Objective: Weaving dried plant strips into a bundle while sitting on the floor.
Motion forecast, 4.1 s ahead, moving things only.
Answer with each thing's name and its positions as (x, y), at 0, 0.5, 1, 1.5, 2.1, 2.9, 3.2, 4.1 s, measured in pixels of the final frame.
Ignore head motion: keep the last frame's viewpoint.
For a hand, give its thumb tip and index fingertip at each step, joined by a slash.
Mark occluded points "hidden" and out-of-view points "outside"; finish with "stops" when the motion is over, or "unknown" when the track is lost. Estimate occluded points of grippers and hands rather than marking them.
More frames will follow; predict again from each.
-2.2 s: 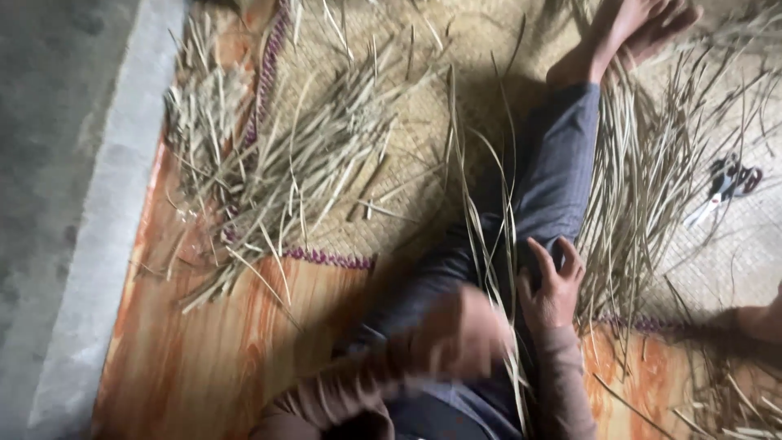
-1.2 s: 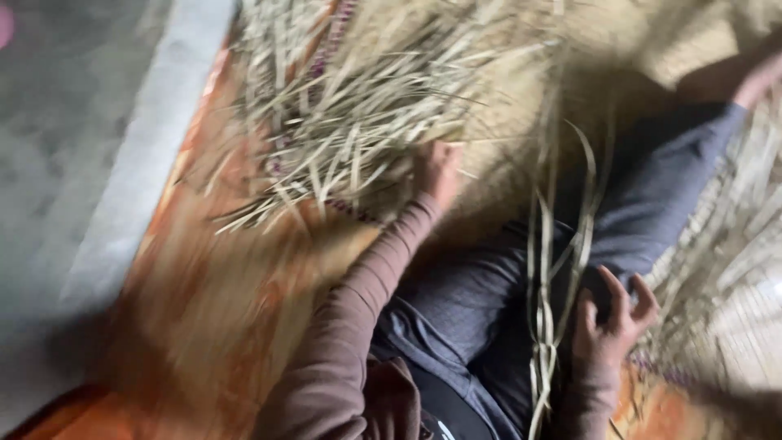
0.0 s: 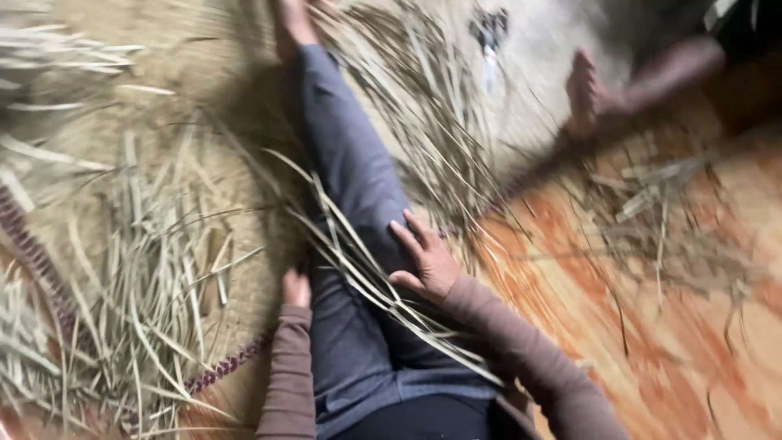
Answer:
single long dried strip: hidden hidden hidden hidden (453, 183) (509, 210) (507, 224) (490, 255)
left hand: (307, 267)/(294, 258) (265, 268)/(259, 263) (433, 292)/(434, 279) (445, 173)/(406, 151) (430, 149)/(429, 153) (438, 174)/(438, 169) (446, 215)/(446, 211) (470, 319)/(473, 319)
right hand: (388, 280)/(391, 225) (466, 230)/(464, 223) (434, 160)/(438, 155) (444, 168)/(443, 163) (466, 202)/(462, 203) (566, 285)/(566, 279) (499, 253)/(459, 239) (494, 264)/(485, 263)

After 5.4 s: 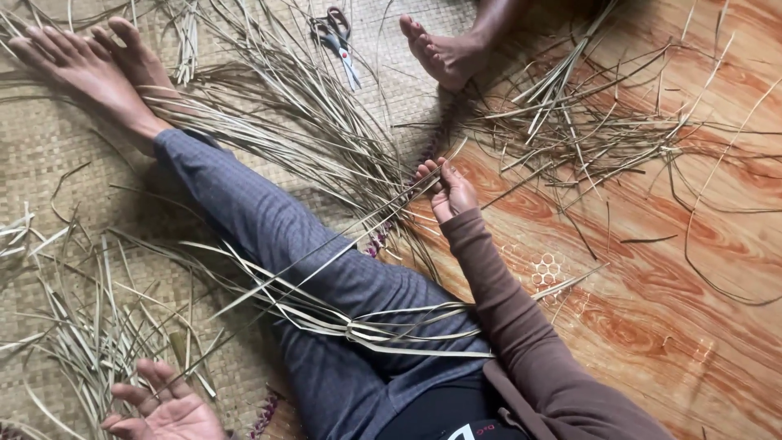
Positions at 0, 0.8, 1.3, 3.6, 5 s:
partly woven bundle of dried strips: (351, 328) (351, 328) (351, 328) (351, 328) (347, 295)
single long dried strip: (348, 232) (380, 227) (347, 253) (302, 346) (313, 375)
left hand: (118, 429)/(111, 422) (238, 332)/(240, 328) (295, 287)/(309, 293) outside (335, 313)/(328, 309)
right hand: (449, 164)/(442, 161) (539, 101)/(542, 96) (290, 296)/(280, 297) (341, 302)/(342, 300) (335, 300)/(330, 300)

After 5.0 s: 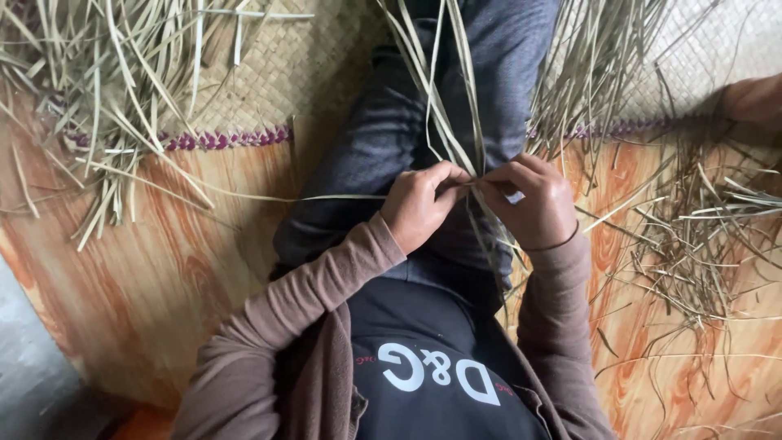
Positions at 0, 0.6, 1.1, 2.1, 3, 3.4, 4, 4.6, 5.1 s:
partly woven bundle of dried strips: (474, 182) (491, 186) (493, 191) (485, 188) (472, 182) (474, 189) (476, 184) (470, 179) (470, 179)
single long dried strip: (373, 198) (485, 173) (493, 182) (455, 84) (379, 172) (353, 192) (418, 161) (362, 152) (383, 171)
left hand: (468, 190)/(470, 182) (491, 202)/(491, 192) (488, 184)/(490, 179) (487, 146)/(472, 157) (242, 148)/(237, 144) (467, 196)/(465, 191) (328, 123)/(332, 129) (147, 120)/(160, 135) (5, 152)/outside
right hand: (484, 184)/(487, 180) (499, 190)/(497, 182) (503, 186)/(512, 179) (556, 202)/(544, 205) (473, 180)/(480, 178) (475, 191)/(482, 190) (492, 188)/(496, 187) (523, 178)/(524, 175) (500, 171)/(508, 174)

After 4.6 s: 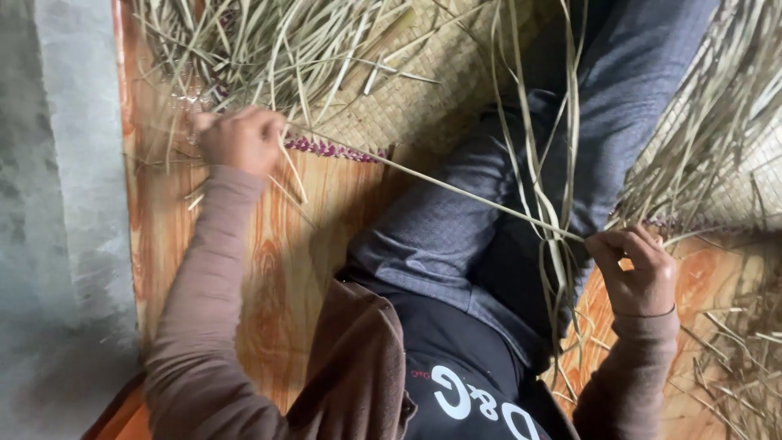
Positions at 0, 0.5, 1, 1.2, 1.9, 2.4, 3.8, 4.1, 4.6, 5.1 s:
partly woven bundle of dried strips: (553, 236) (553, 236) (544, 229) (541, 229) (544, 227) (548, 226) (564, 226) (564, 226) (566, 230) (578, 231)
single long dried strip: (446, 186) (460, 207) (440, 210) (442, 216) (445, 220) (448, 223) (453, 218) (457, 215) stops
left hand: (272, 115)/(277, 129) (160, 114)/(146, 102) (528, 233)/(526, 219) (530, 234)/(523, 224) (527, 237)/(533, 229) (532, 236)/(538, 231) (544, 228)/(542, 227) (546, 228)/(544, 230) (543, 227)/(541, 229) (555, 227)/(543, 233)
right hand: (592, 247)/(595, 245) (573, 234)/(580, 239) (546, 230)/(555, 232) (542, 229)/(551, 230) (546, 228)/(555, 228) (548, 229)/(558, 230) (564, 228)/(574, 227) (565, 228)/(571, 235) (556, 242)/(553, 244) (562, 278)/(562, 272)

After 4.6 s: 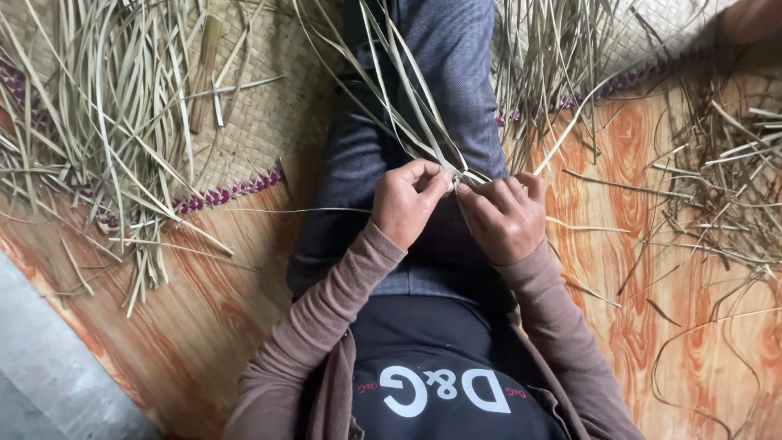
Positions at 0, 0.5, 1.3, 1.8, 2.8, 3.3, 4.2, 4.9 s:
partly woven bundle of dried strips: (456, 178) (462, 174) (466, 178) (467, 180) (473, 182) (473, 187) (470, 183) (466, 179)
left hand: (448, 177)/(449, 179) (457, 173)/(450, 183) (460, 174)/(458, 189) (465, 182)/(461, 191) (467, 187)/(465, 194) (467, 185)/(461, 196) (464, 171)/(454, 168) (458, 190)/(443, 183)
right hand: (461, 189)/(460, 192) (484, 221)/(481, 215) (456, 204)/(467, 194) (477, 211)/(488, 208) (511, 164)/(490, 163) (480, 189)/(458, 210) (471, 183)/(460, 202) (469, 182)/(458, 197)

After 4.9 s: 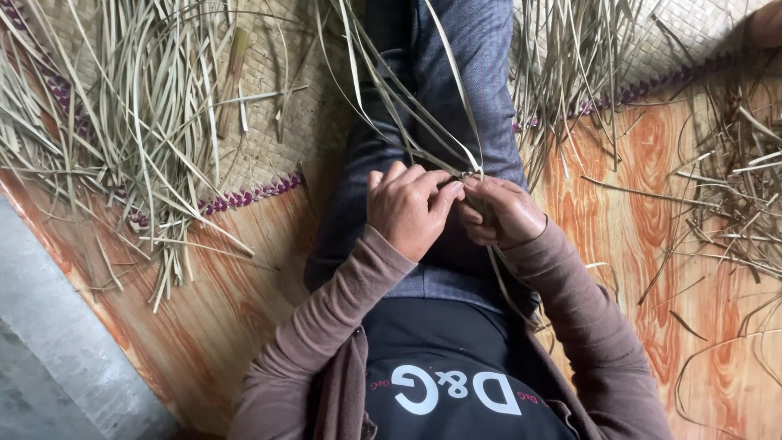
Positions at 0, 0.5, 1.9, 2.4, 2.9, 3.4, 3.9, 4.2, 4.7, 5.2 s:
partly woven bundle of dried strips: (470, 175) (480, 169) (485, 160) (485, 161) (469, 171) (462, 173) (469, 174) (470, 172) (466, 172) (477, 178)
left hand: (460, 185)/(446, 179) (469, 167)/(468, 166) (270, 229)/(246, 180) (293, 209)/(258, 146) (451, 177)/(449, 174) (448, 171)/(445, 169) (451, 169)/(452, 168) (454, 170)/(455, 170) (457, 172)/(459, 169) (463, 176)/(467, 173)
right hand: (474, 179)/(464, 194) (487, 171)/(471, 197) (490, 159)/(481, 187) (494, 162)/(481, 189) (476, 171)/(463, 202) (475, 178)/(462, 211) (477, 187)/(477, 220) (492, 171)/(491, 163) (461, 166)/(477, 166) (469, 202)/(473, 194)

